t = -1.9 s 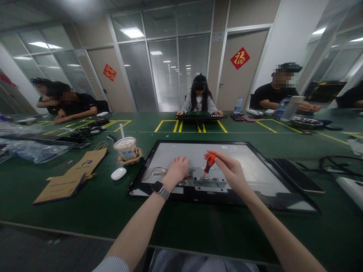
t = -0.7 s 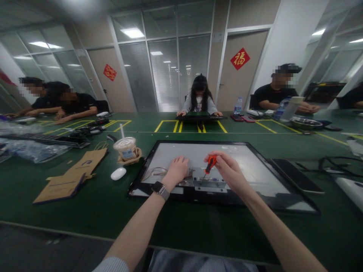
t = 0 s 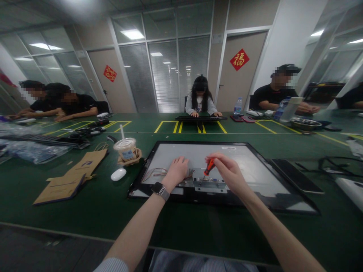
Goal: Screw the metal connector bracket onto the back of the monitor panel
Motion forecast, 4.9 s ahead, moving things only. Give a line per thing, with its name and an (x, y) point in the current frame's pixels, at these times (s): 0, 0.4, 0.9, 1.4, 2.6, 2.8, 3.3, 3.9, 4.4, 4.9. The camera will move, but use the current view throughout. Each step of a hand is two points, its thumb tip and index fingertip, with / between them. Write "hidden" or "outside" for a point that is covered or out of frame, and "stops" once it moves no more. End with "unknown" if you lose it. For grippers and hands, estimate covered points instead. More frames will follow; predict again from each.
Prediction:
right hand: (213, 159)/(207, 160) (213, 160)/(207, 159) (213, 159)/(206, 156) (215, 157)/(209, 155) (214, 158)/(207, 155) (210, 162)/(206, 157) (208, 164)/(207, 158) (210, 161)/(208, 151) (209, 164)/(207, 155) (208, 164)/(207, 153)

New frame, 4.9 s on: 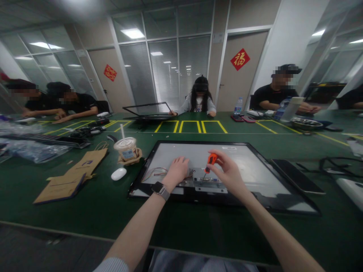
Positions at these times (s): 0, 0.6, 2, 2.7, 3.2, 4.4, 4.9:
orange and black screwdriver: (209, 165) (208, 165) (211, 167) (209, 165) (210, 165) (226, 162) (225, 163)
right hand: (208, 164)/(207, 153) (210, 163)/(207, 152) (214, 160)/(209, 157) (212, 162)/(207, 151) (212, 161)/(207, 154) (223, 153)/(223, 148) (222, 154)/(223, 149)

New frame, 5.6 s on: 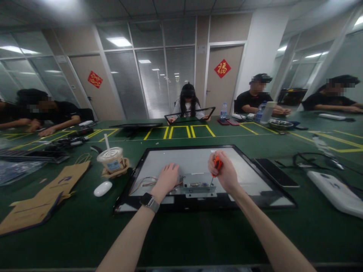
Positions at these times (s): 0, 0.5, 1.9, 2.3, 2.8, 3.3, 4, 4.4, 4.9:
orange and black screwdriver: (216, 168) (215, 168) (212, 168) (213, 170) (211, 170) (208, 169) stops
right hand: (217, 151)/(217, 160) (218, 150)/(214, 158) (213, 155)/(213, 162) (216, 154)/(215, 160) (207, 159)/(206, 160) (202, 163)/(200, 160) (208, 162)/(203, 156) (206, 160)/(204, 156) (203, 161)/(202, 155)

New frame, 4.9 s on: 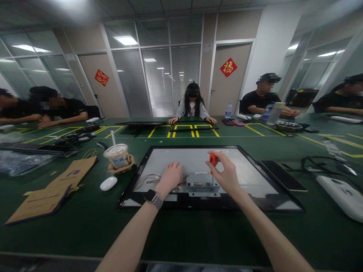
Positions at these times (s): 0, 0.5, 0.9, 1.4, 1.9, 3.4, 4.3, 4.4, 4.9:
right hand: (208, 161)/(207, 154) (213, 163)/(209, 157) (214, 161)/(208, 156) (210, 163)/(207, 155) (209, 162)/(207, 153) (212, 165)/(214, 156) (217, 164)/(213, 161) stops

